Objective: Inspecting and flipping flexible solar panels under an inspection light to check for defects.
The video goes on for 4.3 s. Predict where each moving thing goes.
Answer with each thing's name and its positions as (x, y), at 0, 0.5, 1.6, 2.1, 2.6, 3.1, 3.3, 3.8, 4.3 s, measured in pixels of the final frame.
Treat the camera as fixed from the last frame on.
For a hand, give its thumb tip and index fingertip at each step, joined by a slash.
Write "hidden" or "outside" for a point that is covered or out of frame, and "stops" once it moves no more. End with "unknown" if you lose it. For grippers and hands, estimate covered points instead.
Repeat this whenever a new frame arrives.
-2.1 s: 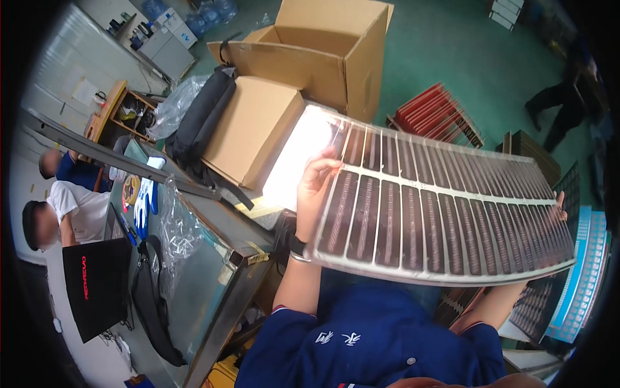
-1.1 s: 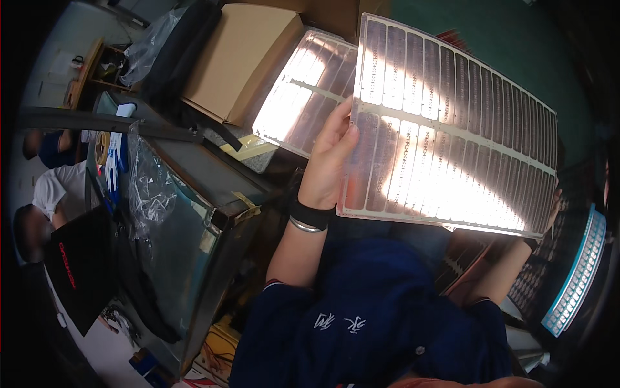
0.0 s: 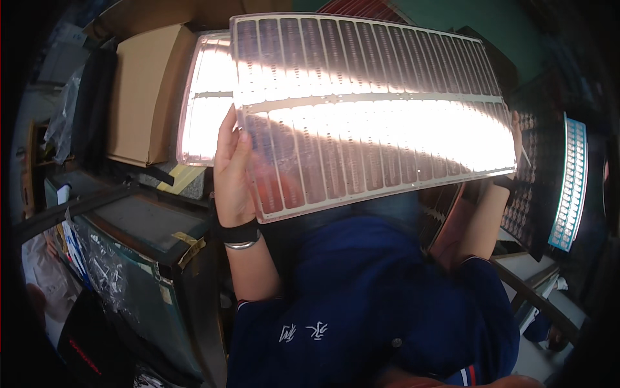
copper-colored flexible panel: (383, 100) (405, 108) (422, 97) (412, 107) (401, 25) (444, 81) (438, 92) (420, 109) (418, 113)
left hand: (246, 134)/(239, 110) (233, 136)/(222, 112) (227, 131)/(211, 103) (232, 127)/(223, 96) (382, 124)/(362, 90) (342, 76)/(357, 72) (325, 67)/(348, 64) (312, 70)/(340, 70) (308, 72)/(331, 74)
right hand: (516, 122)/(510, 108) (516, 129)/(508, 116) (516, 145)/(515, 131) (508, 154)/(500, 138) (460, 158)/(451, 133) (501, 110)/(492, 92) (496, 106)/(489, 90) (487, 102)/(477, 88) (481, 101)/(470, 92)

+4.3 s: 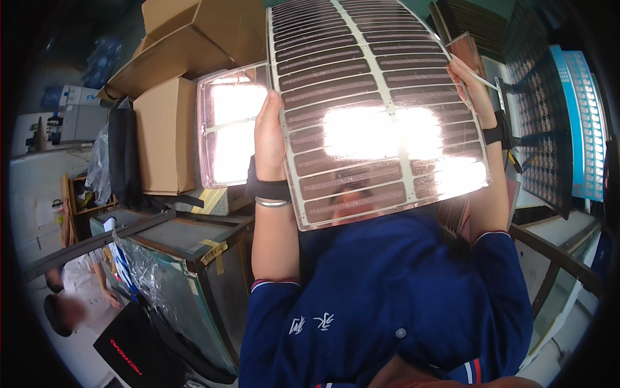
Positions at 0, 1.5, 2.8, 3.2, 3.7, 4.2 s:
copper-colored flexible panel: (385, 95) (339, 91) (355, 109) (355, 113) stops
left hand: (271, 93)/(293, 88) (235, 159)/(239, 149) (242, 151)/(248, 142) (245, 149)/(252, 139) (246, 148)/(251, 142) (226, 151)/(223, 147)
right hand: (453, 62)/(441, 57) (522, 95)/(519, 77) (474, 84)/(469, 80) (471, 85)/(467, 83) (473, 85)/(468, 84) (470, 90)/(461, 85)

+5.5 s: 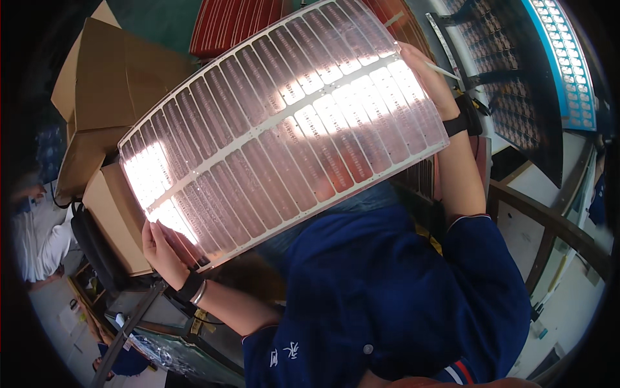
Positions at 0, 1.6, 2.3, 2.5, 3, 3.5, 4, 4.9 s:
copper-colored flexible panel: (286, 113) (272, 166) (259, 140) (261, 137) (265, 141) (261, 133) (224, 94) (253, 36)
left hand: (153, 226)/(154, 217) (138, 249)/(133, 232) (170, 217)/(152, 203) (171, 216)/(158, 200) (165, 230)/(159, 208) (171, 222)/(164, 204) (149, 230)/(142, 200) (202, 201)/(202, 161)
right hand: (406, 50)/(388, 45) (446, 32)/(440, 19) (421, 49)/(392, 43) (418, 49)/(390, 43) (419, 57)/(394, 49) (431, 47)/(410, 37) (450, 50)/(434, 39) (424, 27)/(402, 18)

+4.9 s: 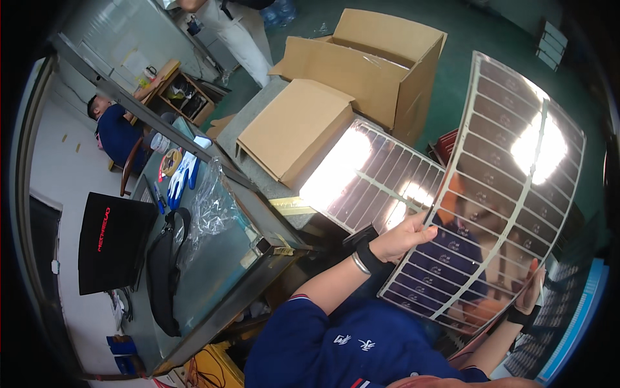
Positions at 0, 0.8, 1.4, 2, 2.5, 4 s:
copper-colored flexible panel: (504, 204) (495, 195) (469, 219) (467, 224) (466, 220) (459, 225)
left hand: (435, 231)/(446, 217) (409, 220)/(417, 209) (370, 208)/(371, 195) (354, 199)/(359, 199) (343, 190)/(350, 186) (355, 189)/(361, 186)
right hand: (540, 274)/(537, 260) (543, 274)/(544, 261) (547, 295)/(547, 279) (536, 283)/(532, 272) (532, 277)/(528, 266) (535, 289)/(536, 279)

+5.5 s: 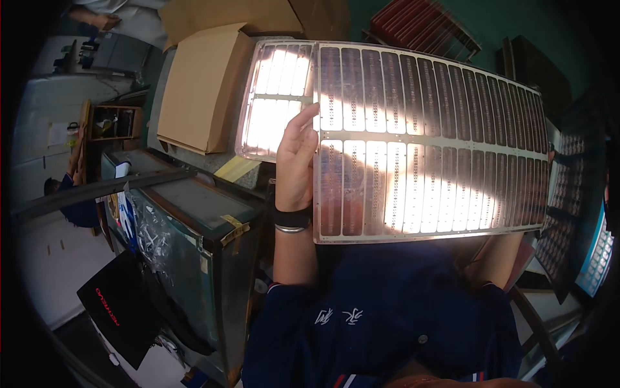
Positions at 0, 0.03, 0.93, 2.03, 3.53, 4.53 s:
copper-colored flexible panel: (441, 144) (441, 144) (448, 136) (575, 132) (520, 122) (520, 122)
copper-colored flexible panel: (279, 97) (279, 97) (279, 97) (279, 97) (406, 98) (399, 96)
left hand: (317, 133)/(319, 112) (316, 132)/(318, 111) (303, 133)/(303, 113) (307, 105)/(311, 86) (253, 126)/(246, 120) (252, 122)/(246, 119)

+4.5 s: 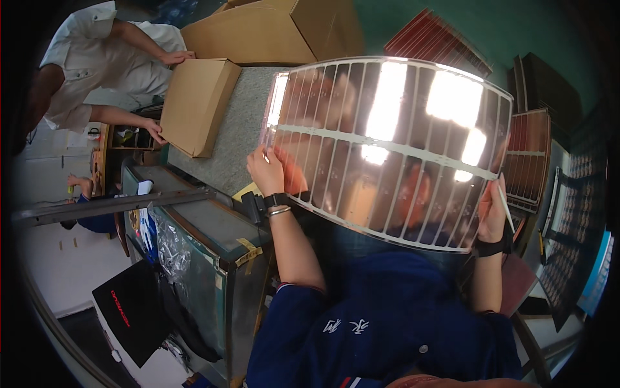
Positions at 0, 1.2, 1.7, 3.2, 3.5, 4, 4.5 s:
copper-colored flexible panel: (392, 147) (449, 169) (464, 180) (451, 192) (454, 197) (456, 200) (470, 217)
left hand: (269, 150)/(263, 147) (313, 155)/(337, 154) (318, 160)/(331, 166) (294, 152)/(300, 154) (289, 151)/(298, 156) (284, 147)/(289, 145) (266, 148)/(268, 143)
right hand: (498, 182)/(495, 168) (544, 211)/(543, 199) (551, 211)/(552, 198) (551, 205)/(553, 186) (552, 203)/(554, 184) (558, 200)/(557, 185) (580, 196)/(580, 182)

